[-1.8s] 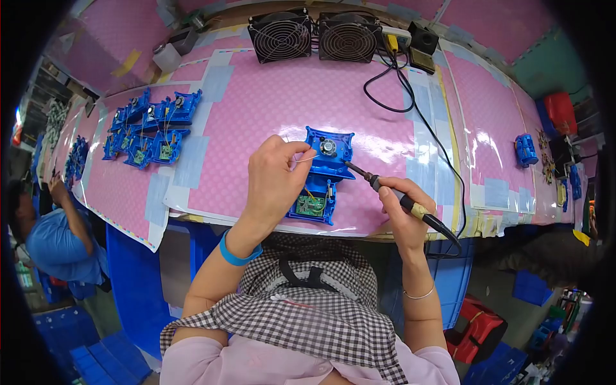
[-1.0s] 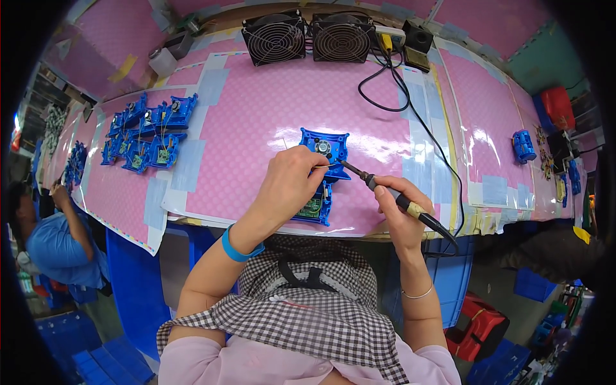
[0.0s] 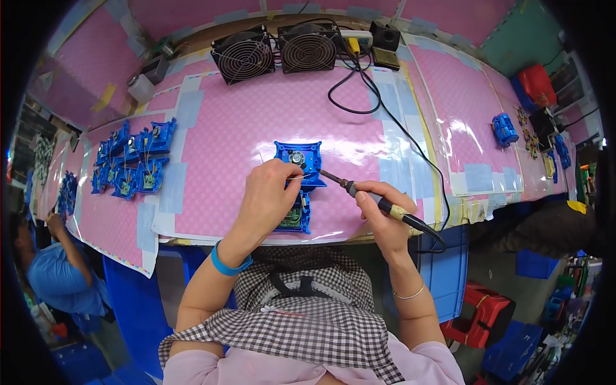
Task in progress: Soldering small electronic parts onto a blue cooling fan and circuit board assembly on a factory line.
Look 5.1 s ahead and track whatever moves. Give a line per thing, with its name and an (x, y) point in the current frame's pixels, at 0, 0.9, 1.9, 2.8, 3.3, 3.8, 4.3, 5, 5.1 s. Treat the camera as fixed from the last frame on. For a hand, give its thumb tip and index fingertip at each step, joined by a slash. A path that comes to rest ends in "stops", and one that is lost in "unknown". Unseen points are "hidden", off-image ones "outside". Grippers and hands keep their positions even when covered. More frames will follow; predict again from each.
soldering iron: (366, 195) (370, 196) (382, 189) (350, 193) (350, 192) (392, 178) (344, 189) (433, 139) (489, 159)
thin solder wire: (302, 175) (288, 172) (219, 186) (288, 178) (289, 178) (291, 177) hidden hidden hidden
left hand: (299, 178)/(298, 171) (290, 174)/(286, 170) (235, 174)/(231, 172) (289, 174)/(288, 167) (289, 175)/(288, 168) (290, 173)/(289, 166) (256, 170)/(256, 169) (179, 201)/(183, 196) (202, 197)/(204, 193)
right hand: (359, 194)/(359, 182) (352, 188)/(352, 175) (380, 198)/(381, 185) (344, 196)/(343, 186) (345, 194)/(345, 185) (391, 190)/(385, 178) (315, 237)/(336, 213) (404, 121)/(420, 129) (473, 135)/(489, 142)

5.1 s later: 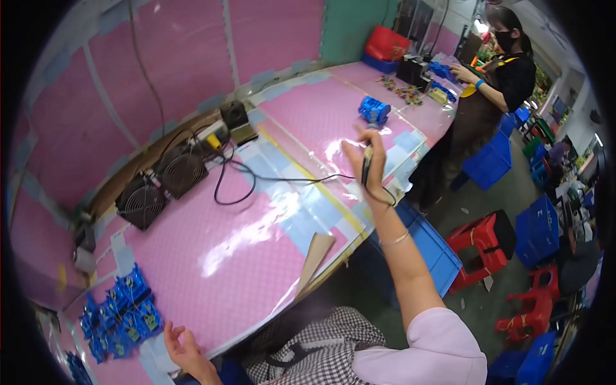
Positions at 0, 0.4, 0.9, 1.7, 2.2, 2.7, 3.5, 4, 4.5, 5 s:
soldering iron: (369, 152) (387, 109) (281, 190) (304, 176) (300, 199) (266, 245) (350, 112) (331, 107) (332, 105) (295, 103)
blue fan and circuit housing: (373, 111) (372, 112) (252, 203) (265, 234) (255, 250) (227, 286) stops
left hand: (178, 330)/(178, 326) (193, 330)/(182, 325) (180, 328)/(191, 323) (226, 262)/(215, 258) (220, 317)/(216, 319) (222, 329)/(220, 333) (185, 345)/(197, 347) (195, 351)/(201, 348) (199, 357)/(204, 355) (201, 344)/(208, 342)
right hand: (344, 145)/(359, 140) (369, 121)/(381, 109) (280, 221)/(281, 210) (288, 175)/(297, 175) (297, 213)/(297, 213) (256, 267)/(253, 263) (340, 108)/(340, 104) (332, 115)/(324, 106) (327, 115)/(324, 105) (288, 112)/(288, 105)

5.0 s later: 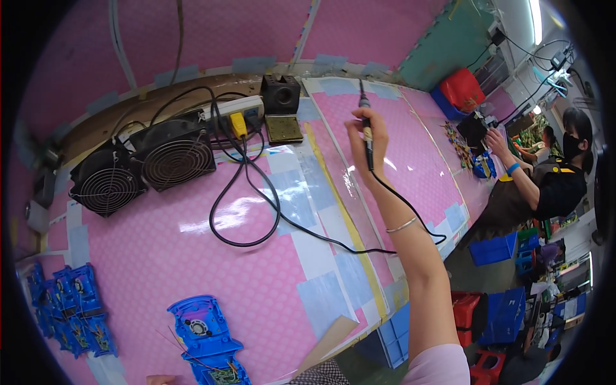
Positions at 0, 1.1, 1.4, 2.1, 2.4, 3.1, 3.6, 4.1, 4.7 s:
soldering iron: (366, 116) (324, 115) (329, 111) (386, 206) (302, 354) (275, 342) (275, 341) (293, 342) (289, 333)
thin solder wire: hidden hidden hidden hidden (184, 366) (197, 340) (197, 338) hidden hidden
left hand: (165, 384)/(170, 375) outside/(179, 380) outside/(179, 377) (146, 357)/(144, 343) (173, 368)/(177, 361) (187, 342)/(188, 334) (188, 340)/(190, 332) (192, 340)/(191, 330) (208, 329)/(206, 317)
right hand: (352, 122)/(357, 114) (307, 120)/(315, 108) (308, 115)/(317, 104) (398, 213)/(384, 182) (309, 365)/(294, 339) (266, 344)/(259, 329) (267, 345)/(259, 329) (284, 344)/(278, 329) (280, 334)/(273, 321)

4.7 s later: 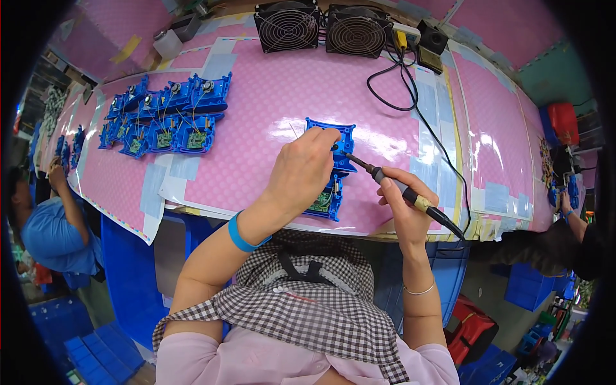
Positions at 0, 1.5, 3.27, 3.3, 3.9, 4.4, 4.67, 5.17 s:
soldering iron: (393, 184) (392, 184) (405, 183) (405, 183) (398, 186) (402, 194) (398, 193) (380, 186)
thin solder wire: hidden (325, 151) (277, 145) (274, 145) (288, 169) (295, 161) (304, 156) (313, 150)
left hand: (327, 152)/(334, 138) (328, 152)/(326, 148) (297, 145)/(294, 140) (288, 144)/(284, 139) (290, 160)/(286, 158) (304, 159)/(298, 152) (311, 155)/(310, 149) (313, 151)/(314, 144)
right hand: (385, 181)/(385, 168) (385, 181)/(386, 168) (395, 187)/(400, 172) (395, 188)/(400, 173) (390, 189)/(396, 173) (396, 197)/(402, 182) (393, 195)/(397, 179) (375, 185)/(377, 170)

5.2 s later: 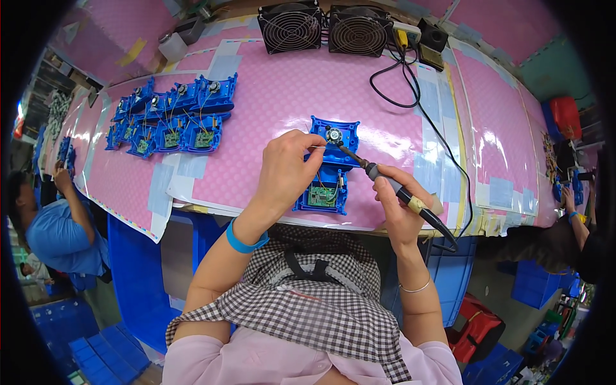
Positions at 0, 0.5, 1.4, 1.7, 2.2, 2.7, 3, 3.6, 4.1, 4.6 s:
soldering iron: (385, 181) (384, 179) (413, 185) (410, 191) (408, 191) stops
thin solder wire: (319, 147) (318, 147) (299, 200) (293, 216) (294, 214) (294, 214) (294, 214) (309, 219) (303, 198) (295, 187)
left hand: (319, 148)/(319, 141) (320, 149)/(322, 143) (284, 173)/(278, 172) (299, 208)/(296, 200) (302, 211)/(302, 203) (303, 211)/(303, 201) (303, 210)/(304, 201) (306, 218)/(315, 199) (303, 201)/(298, 195) (289, 185)/(297, 174)
right hand: (379, 180)/(381, 165) (377, 176)/(378, 162) (410, 187)/(409, 175) (409, 193)/(407, 179) (407, 196)/(407, 182) unknown

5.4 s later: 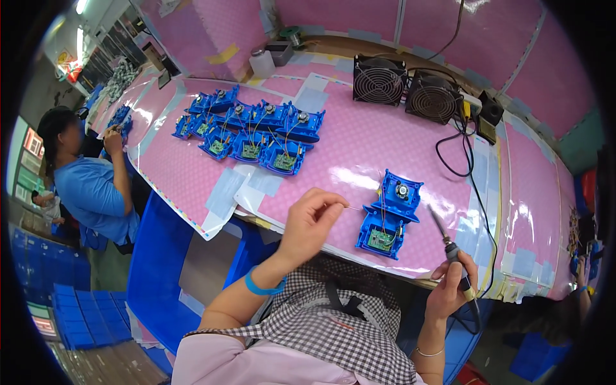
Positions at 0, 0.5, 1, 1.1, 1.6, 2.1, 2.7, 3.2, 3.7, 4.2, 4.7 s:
soldering iron: (454, 258) (458, 203) (492, 206) (485, 208) (481, 211) (473, 195) (473, 193) (471, 193) (472, 209) (431, 238) (430, 278)
thin solder wire: (354, 209) (421, 199) (450, 197) (449, 196) (444, 190) (438, 184) (437, 185) (435, 185) (433, 203) (394, 236) (365, 228)
small green circuit board with orange wires: hidden hidden hidden hidden (316, 53) (334, 185) (336, 186) (338, 184) (340, 187) (348, 189) (348, 189)
left hand: (341, 207)/(345, 205) (412, 195)/(418, 189) (316, 51)/(322, 47) (310, 43)/(315, 39) (308, 34)/(301, 36) (349, 140)/(342, 149) (315, 168)/(317, 158) (330, 203)/(341, 188) (333, 207)/(343, 188) (388, 235)/(389, 230) (362, 231)/(366, 224)
right hand: (456, 263)/(458, 251) (421, 219)/(454, 204) (473, 202)/(483, 208) (470, 205)/(479, 212) (460, 207)/(473, 212) (454, 188)/(465, 192) (453, 188)/(463, 190) (451, 187)/(462, 190) (447, 207)/(463, 212) (402, 243)/(418, 244) (426, 287)/(428, 270)

